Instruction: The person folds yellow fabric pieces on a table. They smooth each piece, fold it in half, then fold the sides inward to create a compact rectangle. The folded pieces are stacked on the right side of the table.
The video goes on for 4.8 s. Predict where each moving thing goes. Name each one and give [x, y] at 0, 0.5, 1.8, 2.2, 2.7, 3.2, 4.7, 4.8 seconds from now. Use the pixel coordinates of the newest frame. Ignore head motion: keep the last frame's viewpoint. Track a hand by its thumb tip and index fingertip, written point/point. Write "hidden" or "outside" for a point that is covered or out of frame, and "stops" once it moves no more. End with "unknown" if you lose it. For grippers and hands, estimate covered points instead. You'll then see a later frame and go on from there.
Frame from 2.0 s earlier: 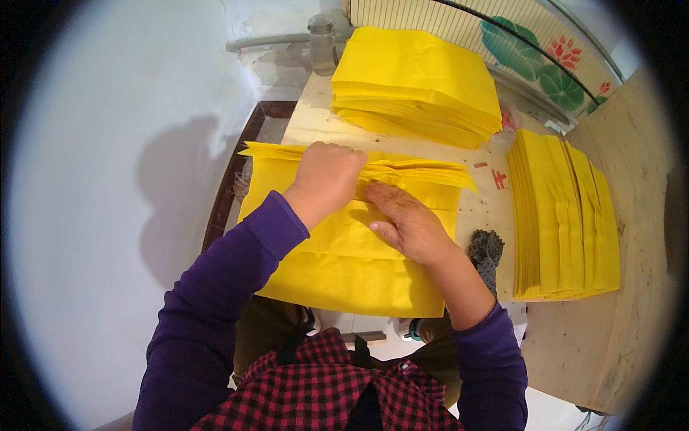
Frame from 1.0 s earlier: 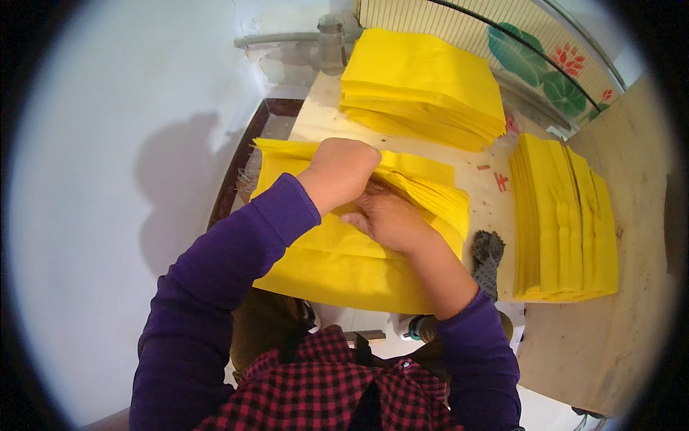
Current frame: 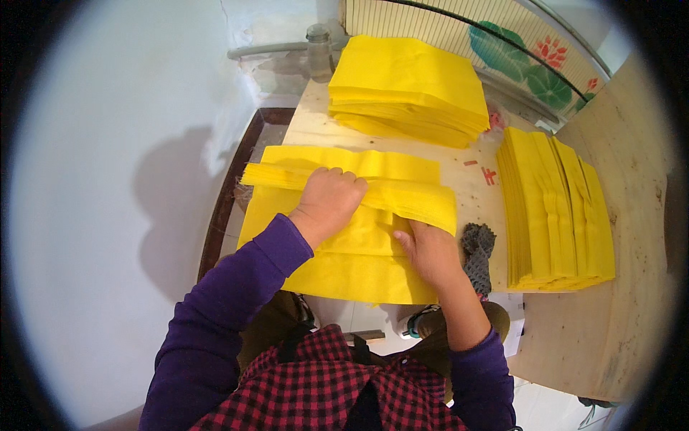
folded yellow fabric bundle: [355, 210] [361, 211] [349, 196] [350, 192] [348, 205] [349, 212] [341, 212] [339, 210]
left hand: [350, 195]/[351, 193] [353, 205]/[350, 203] [301, 176]/[313, 163] [299, 173]/[303, 169] [296, 202]/[306, 184] [296, 209]/[307, 189] [248, 224]/[255, 192] [236, 221]/[239, 191]
right hand: [395, 240]/[407, 219] [371, 256]/[386, 220] [333, 226]/[338, 190] [316, 227]/[316, 189] [320, 226]/[318, 199] [375, 227]/[380, 205] [435, 201]/[448, 177] [436, 200]/[447, 177]

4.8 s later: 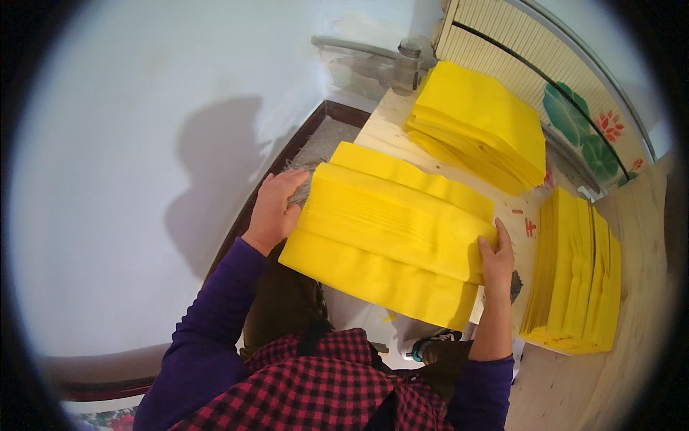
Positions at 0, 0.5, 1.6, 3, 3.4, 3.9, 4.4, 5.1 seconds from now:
folded yellow fabric bundle: [398, 222] [398, 221] [396, 222] [399, 219] [395, 219] [385, 217] stops
left hand: [294, 203]/[306, 174] [313, 178]/[314, 158] [305, 224]/[306, 218] [306, 216]/[311, 210] [305, 215]/[309, 208] stops
right hand: [483, 238]/[497, 219] [484, 240]/[498, 220] [485, 240]/[498, 219] [485, 242]/[497, 219] [488, 246]/[493, 216] [464, 238]/[466, 217] [456, 232]/[458, 217] [453, 226]/[455, 220]

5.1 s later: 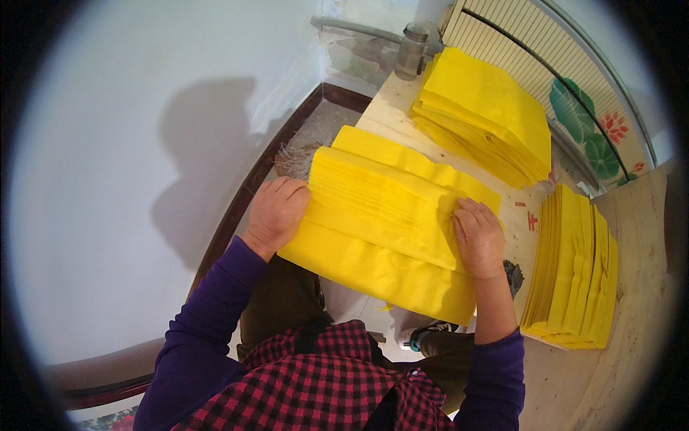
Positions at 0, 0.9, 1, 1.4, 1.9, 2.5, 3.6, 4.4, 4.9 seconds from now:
folded yellow fabric bundle: [385, 206] [383, 208] [385, 208] [390, 212] [408, 216] [405, 214] [412, 217] [408, 215] [401, 215]
left hand: [305, 201]/[307, 193] [303, 205]/[308, 187] [322, 211]/[323, 181] [387, 213]/[381, 170] [374, 211]/[374, 172] unknown
right hand: [459, 218]/[461, 212] [460, 219]/[461, 212] [459, 218]/[459, 211] [456, 220]/[457, 212] [375, 215]/[400, 181] [460, 225]/[484, 209] [502, 233]/[495, 218] [382, 199]/[419, 173] [450, 220]/[482, 207]

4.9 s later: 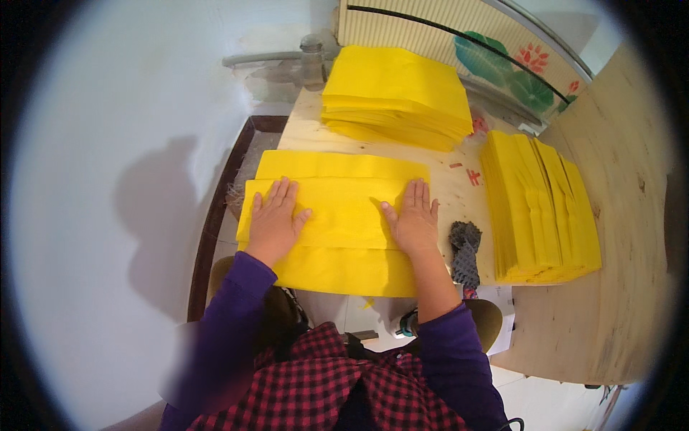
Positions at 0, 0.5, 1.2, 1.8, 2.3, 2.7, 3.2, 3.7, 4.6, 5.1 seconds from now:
folded yellow fabric bundle: [336, 213] [337, 210] [337, 211] [330, 213] [335, 209] [337, 211] [320, 209] [318, 209] [401, 146] [415, 111]
left hand: [305, 213]/[291, 184] [336, 194]/[323, 163] [298, 186]/[276, 164] [299, 187]/[273, 164] [286, 179]/[266, 155] [318, 194]/[306, 168] [242, 206]/[227, 183] [235, 226]/[217, 199] [387, 147]/[389, 121] [392, 141]/[391, 101]
right hand: [384, 203]/[414, 181] [384, 202]/[414, 180] [388, 201]/[414, 180] [327, 201]/[353, 173] [387, 198]/[416, 176] [385, 198]/[414, 177] [363, 186]/[365, 167] [329, 191]/[332, 175] [426, 167]/[422, 148] [449, 204]/[439, 182]

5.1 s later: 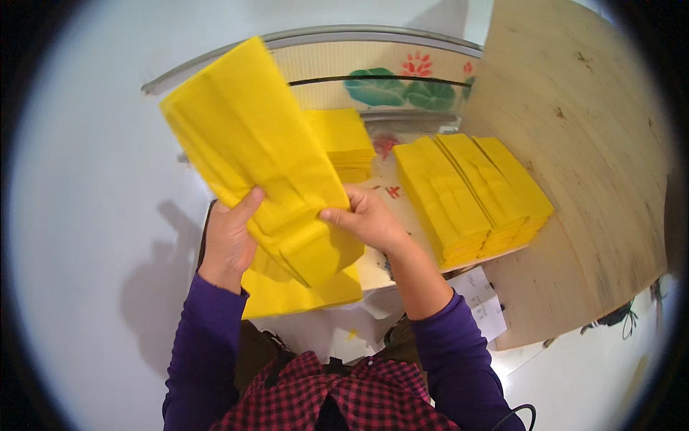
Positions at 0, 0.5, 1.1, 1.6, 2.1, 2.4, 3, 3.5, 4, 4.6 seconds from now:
folded yellow fabric bundle: [267, 167] [352, 175] [494, 166] [490, 179] [480, 192] [479, 194] [480, 193] [475, 178] stops
left hand: [258, 189]/[260, 166] [343, 178]/[344, 159] [484, 121]/[481, 117] [477, 136]/[476, 137] [464, 150]/[462, 149] [460, 153]/[457, 151] [453, 154]/[445, 146] [457, 129]/[448, 117] [280, 193]/[275, 176] [202, 298]/[196, 286]
right hand: [322, 214]/[314, 203] [427, 268]/[421, 262] [538, 210]/[537, 204] [528, 200]/[527, 196] [518, 208]/[519, 202] [519, 208]/[519, 204] [519, 213]/[520, 210] [528, 217]/[530, 214] [483, 263]/[481, 258] [398, 256]/[397, 244]

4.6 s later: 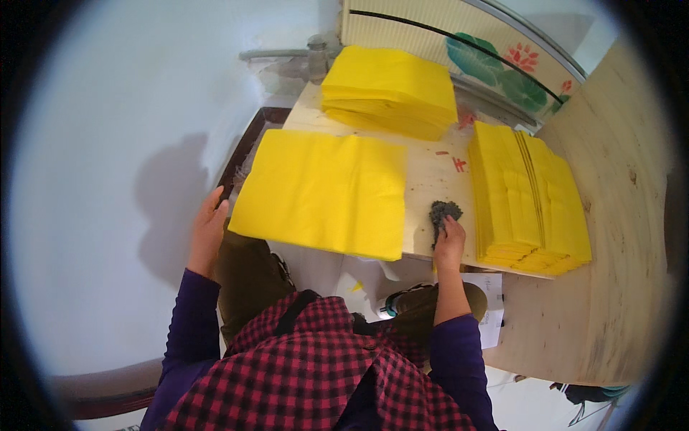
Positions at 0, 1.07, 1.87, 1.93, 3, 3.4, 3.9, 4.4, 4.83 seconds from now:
dark gray knitted cloth: [444, 219] [430, 211] stops
left hand: [224, 203]/[221, 189] [240, 205]/[240, 194] [264, 172]/[269, 164] [263, 173]/[268, 165] [254, 183]/[262, 176] [255, 177]/[261, 172] [255, 181]/[262, 176] [256, 185]/[265, 176] [245, 212]/[253, 197]
right hand: [439, 230]/[443, 218] [409, 228]/[409, 219] [402, 171]/[403, 166] [404, 173]/[406, 167] [399, 197]/[400, 189] [395, 199]/[396, 190] [394, 207]/[396, 198] [397, 203]/[398, 193] [432, 248]/[434, 235]

